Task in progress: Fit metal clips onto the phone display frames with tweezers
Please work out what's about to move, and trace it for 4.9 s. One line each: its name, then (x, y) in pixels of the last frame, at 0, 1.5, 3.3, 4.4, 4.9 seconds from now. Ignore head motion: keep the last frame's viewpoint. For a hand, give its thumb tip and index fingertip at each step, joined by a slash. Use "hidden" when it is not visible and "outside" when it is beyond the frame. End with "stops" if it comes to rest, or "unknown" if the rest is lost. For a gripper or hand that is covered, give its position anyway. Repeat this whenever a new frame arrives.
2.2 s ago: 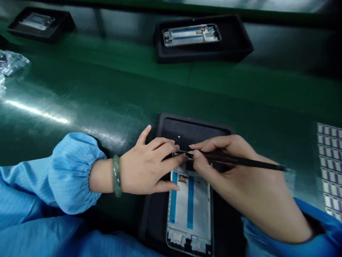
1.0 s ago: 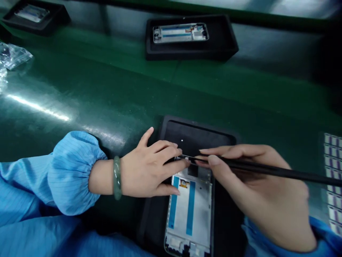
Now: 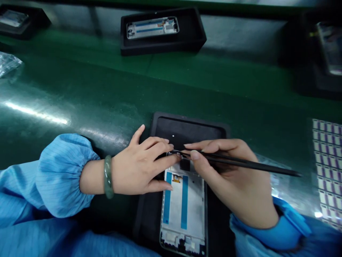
black tweezers: (236, 163) (232, 155) hidden outside outside
black tray with phone display frame: (321, 54) (321, 54) (321, 54) (206, 181) (189, 156)
clear plastic sheet with a few metal clips: (275, 186) (275, 186) (275, 186) (275, 186) outside
left hand: (176, 188)/(179, 158) (175, 187)/(178, 157) (222, 100)/(232, 81) (158, 224)/(156, 225) (151, 202)/(155, 210)
right hand: (190, 152)/(203, 150) (189, 150)/(193, 146) unknown

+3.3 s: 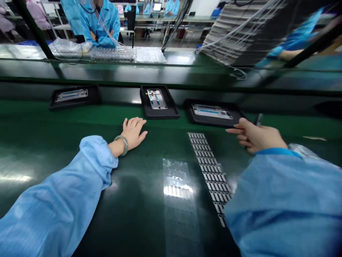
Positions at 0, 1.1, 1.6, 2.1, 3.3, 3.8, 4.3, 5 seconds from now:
black tweezers: (259, 123) (243, 219) (217, 253) (282, 238) (231, 212) (231, 212) (242, 212) (230, 211)
black tray with phone display frame: (159, 101) (137, 182) (134, 171) (132, 166) stops
clear plastic sheet with a few metal clips: (179, 200) (179, 200) (193, 213) (198, 212) (196, 203) (194, 201) (194, 201) (192, 200)
left hand: (145, 132)/(146, 122) (117, 236)/(116, 239) (109, 217)/(113, 222) outside/(182, 220) (201, 242)/(196, 208) stops
right hand: (243, 114)/(240, 129) (217, 206)/(219, 207) (213, 251)/(196, 227) (266, 216)/(241, 214) (214, 195)/(206, 195) (213, 195)/(206, 196) (219, 192)/(217, 198) (212, 193)/(205, 196)

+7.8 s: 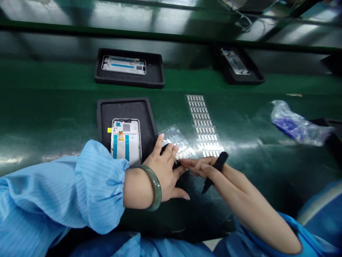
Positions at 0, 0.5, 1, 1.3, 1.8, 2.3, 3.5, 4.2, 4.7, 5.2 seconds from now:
black tweezers: (215, 173) (219, 172) (220, 173) (211, 179) (215, 178) (210, 182) (209, 180) (213, 180) (239, 153) (226, 150)
left hand: (190, 197)/(187, 165) (191, 198)/(190, 169) (191, 197)/(189, 170) (191, 196)/(188, 169) (190, 195)/(190, 169) (191, 197)/(186, 170) (191, 196)/(186, 170) (192, 198)/(187, 171) (193, 198)/(190, 169) (199, 193)/(194, 166)
right hand: (195, 162)/(185, 162) (201, 157)/(191, 162) (202, 159)/(194, 168) (193, 165)/(183, 167) (204, 162)/(198, 176) (194, 169)/(186, 173) (192, 170)/(187, 179) (198, 166)/(194, 178) (228, 143)/(222, 148) (202, 145)/(210, 142)

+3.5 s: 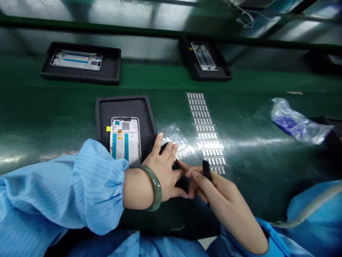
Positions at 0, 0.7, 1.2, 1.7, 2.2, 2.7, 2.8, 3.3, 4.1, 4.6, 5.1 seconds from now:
black tweezers: (207, 178) (211, 179) (238, 151) (225, 148) (220, 146) (244, 150) (228, 150) (158, 141) (148, 146) stops
black tray with phone display frame: (125, 135) (125, 135) (125, 135) (125, 135) (125, 135) (126, 149) (127, 147) (126, 171) (132, 169) stops
clear plastic sheet with a few metal clips: (188, 159) (188, 158) (188, 159) (187, 162) (186, 161) (168, 141) stops
small metal clip: hidden hidden hidden (187, 152) (188, 151) (208, 134) (195, 139) (125, 135) (117, 144) stops
left hand: (189, 194)/(184, 168) (191, 196)/(185, 169) (191, 196)/(188, 167) (197, 191)/(192, 164) (195, 186)/(191, 165) (140, 129)/(141, 107) (121, 118)/(122, 100) (111, 142)/(115, 134) (109, 152)/(111, 152) stops
right hand: (190, 168)/(185, 178) (197, 165)/(193, 176) (227, 141)/(221, 146) (200, 143)/(209, 140) (203, 142)/(208, 142) (231, 139)/(237, 144) (218, 143)/(223, 141) (139, 136)/(145, 135) (127, 145)/(132, 143) stops

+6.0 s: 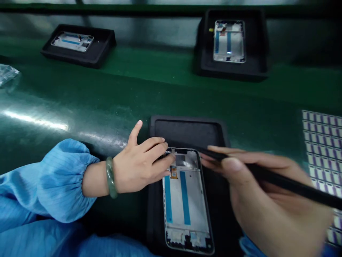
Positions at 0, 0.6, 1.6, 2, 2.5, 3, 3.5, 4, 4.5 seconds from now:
black tweezers: (265, 175) (230, 157) (231, 161) (231, 168) (209, 175) (232, 162) (229, 160) (226, 154) (225, 149)
right hand: (216, 156)/(221, 155) (186, 150)/(195, 148) (186, 151)/(194, 150) (185, 154)/(192, 151) (179, 159)/(179, 156) (188, 152)/(197, 151) (186, 153)/(194, 150) (184, 150)/(191, 146) (184, 146)/(187, 142)

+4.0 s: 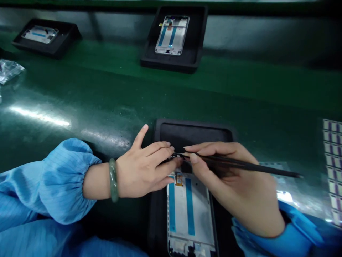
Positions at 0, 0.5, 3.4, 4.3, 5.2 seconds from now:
black tweezers: (238, 164) (237, 159) hidden outside (290, 193)
black tray with phone display frame: (175, 38) (175, 38) (150, 133) (185, 207) (185, 207)
clear plastic sheet with a few metal clips: (282, 191) (282, 191) (282, 191) outside hidden
small metal clip: hidden hidden hidden (300, 222) (199, 159)
left hand: (174, 174)/(180, 160) (174, 175)/(180, 160) (158, 184)/(162, 180) outside/(297, 244) (179, 209)/(177, 167)
right hand: (190, 156)/(198, 153) (191, 152)/(195, 149) outside (341, 224)/outside (244, 167)/(246, 171)

